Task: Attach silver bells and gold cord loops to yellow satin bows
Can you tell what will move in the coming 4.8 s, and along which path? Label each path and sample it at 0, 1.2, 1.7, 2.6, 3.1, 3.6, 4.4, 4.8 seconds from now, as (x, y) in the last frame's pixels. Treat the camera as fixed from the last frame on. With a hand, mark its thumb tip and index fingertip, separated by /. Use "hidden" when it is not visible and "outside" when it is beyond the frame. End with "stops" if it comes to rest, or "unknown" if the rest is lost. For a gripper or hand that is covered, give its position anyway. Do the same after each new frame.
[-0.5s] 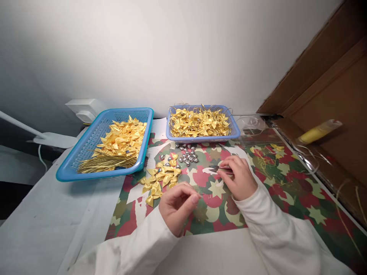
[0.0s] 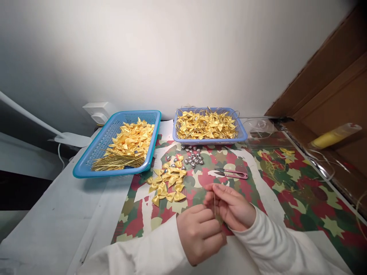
needle with thin thread: (214, 200) (221, 184) (206, 191) (209, 193) (208, 197) (207, 201) (207, 193) hidden
yellow satin bow: hidden (180, 167) (198, 188) (203, 199) (199, 188) (200, 201) (192, 192) (198, 188)
left hand: (226, 234)/(223, 238) (184, 172)/(182, 169) (201, 188)/(198, 192) (200, 195)/(198, 192) (204, 195)/(199, 185) (193, 181)/(192, 193) (198, 192)/(196, 189) (204, 196)/(197, 195)
right hand: (214, 185)/(207, 189) (224, 176)/(221, 181) (212, 192)/(206, 195) (218, 203)/(208, 202) (209, 203)/(202, 201) (217, 208)/(207, 208) (213, 197)/(208, 197) (213, 194)/(208, 196)

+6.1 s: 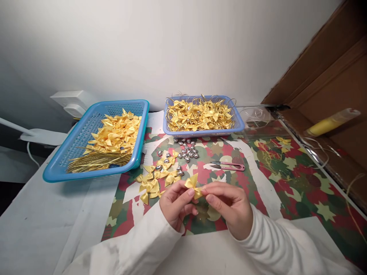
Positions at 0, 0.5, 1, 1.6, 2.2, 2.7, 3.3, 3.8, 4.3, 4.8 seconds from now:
yellow satin bow: (194, 186) (196, 190) (197, 194) (197, 197) (198, 198) (198, 199) (197, 200) (197, 200) (198, 202) (201, 205)
left hand: (198, 189)/(192, 189) (199, 191)/(190, 191) (199, 202)/(196, 184) (198, 206)/(198, 184) (198, 207)/(198, 186) (198, 208)/(198, 186) (196, 205)/(198, 187) (197, 206)/(198, 187) (198, 207)/(199, 188) (200, 208)/(200, 189)
right hand: (207, 196)/(201, 194) (208, 196)/(202, 191) (211, 199)/(205, 201) (212, 201)/(204, 203) (213, 202)/(204, 204) (214, 201)/(205, 203) (213, 203)/(204, 205) (212, 202)/(202, 202) (210, 206)/(207, 212) (207, 205)/(205, 212)

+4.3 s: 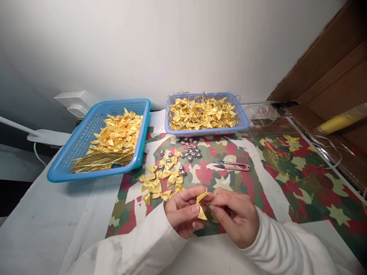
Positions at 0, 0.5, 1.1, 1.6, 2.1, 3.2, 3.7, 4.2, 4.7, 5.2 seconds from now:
needle with thin thread: hidden hidden hidden hidden (250, 204) (212, 200) (217, 196) (223, 196) (235, 201) hidden
yellow satin bow: (201, 205) (204, 207) (203, 198) (210, 216) (208, 199) (218, 220) (218, 218) (220, 217) (230, 209) (211, 198)
small silver bell: hidden hidden hidden hidden hidden (203, 188) (214, 191) (228, 205) (245, 224) hidden
left hand: (201, 210)/(202, 189) (204, 211)/(203, 191) (206, 205)/(203, 187) (213, 211)/(216, 194) (201, 206)/(212, 190) (213, 198)/(202, 190) (217, 198)/(218, 189) (222, 199)/(221, 204) (227, 212)/(216, 199) (218, 203)/(212, 200)
right hand: (214, 208)/(211, 215) (211, 207)/(208, 214) (214, 201)/(210, 199) (213, 202)/(208, 209) (288, 201)/(277, 211) (211, 202)/(221, 194) (214, 203)/(223, 193) (220, 209)/(219, 202) (236, 200)/(229, 198) (219, 192)/(215, 200)

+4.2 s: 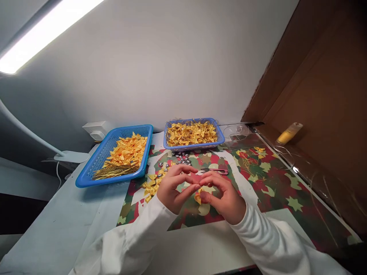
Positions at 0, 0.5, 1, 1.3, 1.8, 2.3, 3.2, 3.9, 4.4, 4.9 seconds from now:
needle with thin thread: (200, 183) (207, 185) hidden hidden hidden hidden hidden hidden hidden (194, 197)
yellow satin bow: (198, 198) (210, 198) (196, 191) (195, 188) (194, 185) (194, 189) stops
small silver bell: (203, 190) (213, 199) hidden hidden hidden hidden hidden hidden hidden (192, 197)
left hand: (198, 184)/(198, 188) (211, 206)/(203, 198) (201, 194)/(198, 196) (196, 190)/(193, 194) (192, 187)/(189, 190) (193, 193)/(192, 195) (191, 199)/(193, 200) (190, 199)/(191, 198) (192, 199)/(195, 201) (187, 197)/(187, 196)
right hand: (199, 192)/(199, 189) (207, 184)/(204, 185) (199, 184)/(197, 190) (199, 180)/(195, 186) (198, 187)/(205, 200) (196, 191)/(207, 202) (194, 190)/(206, 201) (195, 193)/(207, 202) (194, 192)/(206, 201) (194, 204)/(201, 196)

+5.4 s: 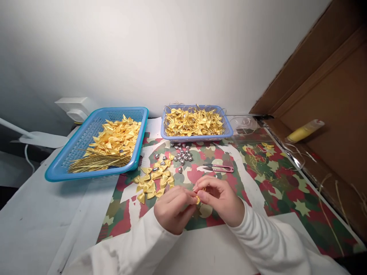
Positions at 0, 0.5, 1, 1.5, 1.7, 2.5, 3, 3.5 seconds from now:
needle with thin thread: (210, 193) (226, 183) (217, 180) (211, 178) (215, 177) (200, 178) (201, 174) (200, 173)
yellow satin bow: (197, 199) (199, 198) (192, 192) (196, 196) (197, 206) (204, 215) (209, 203) (205, 206)
small silver bell: (199, 199) (202, 197) (198, 193) (192, 194) hidden hidden hidden hidden
left hand: (195, 201)/(198, 207) (197, 197)/(196, 199) (197, 191)/(195, 191) (194, 185)/(187, 191) (199, 203)/(197, 207) (197, 214)/(200, 214) (202, 213)/(204, 205) (169, 202)/(170, 195)
right hand: (198, 191)/(196, 195) (245, 168)/(243, 171) (198, 195)/(198, 193) (217, 173)/(212, 173) (221, 161)/(219, 163) (195, 156)/(198, 161) (195, 159)/(195, 162) (197, 160)/(196, 162)

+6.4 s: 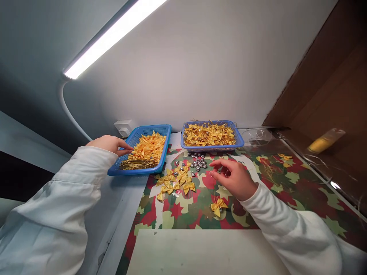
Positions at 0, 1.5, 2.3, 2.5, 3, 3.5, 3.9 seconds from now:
gold cord loop: hidden (207, 188) (209, 193) (209, 193) (211, 197) (214, 197) (215, 198)
left hand: (137, 150)/(130, 149) (203, 187)/(206, 182) (207, 194)/(209, 187) (207, 193)/(209, 188) (208, 197)/(209, 194) (211, 198)/(212, 194) (210, 197)/(212, 194)
right hand: (211, 173)/(209, 168) (212, 189)/(213, 188) (214, 189)/(214, 189) (214, 191)/(213, 190) (213, 196)/(210, 194) (216, 192)/(214, 196) (217, 191)/(214, 196)

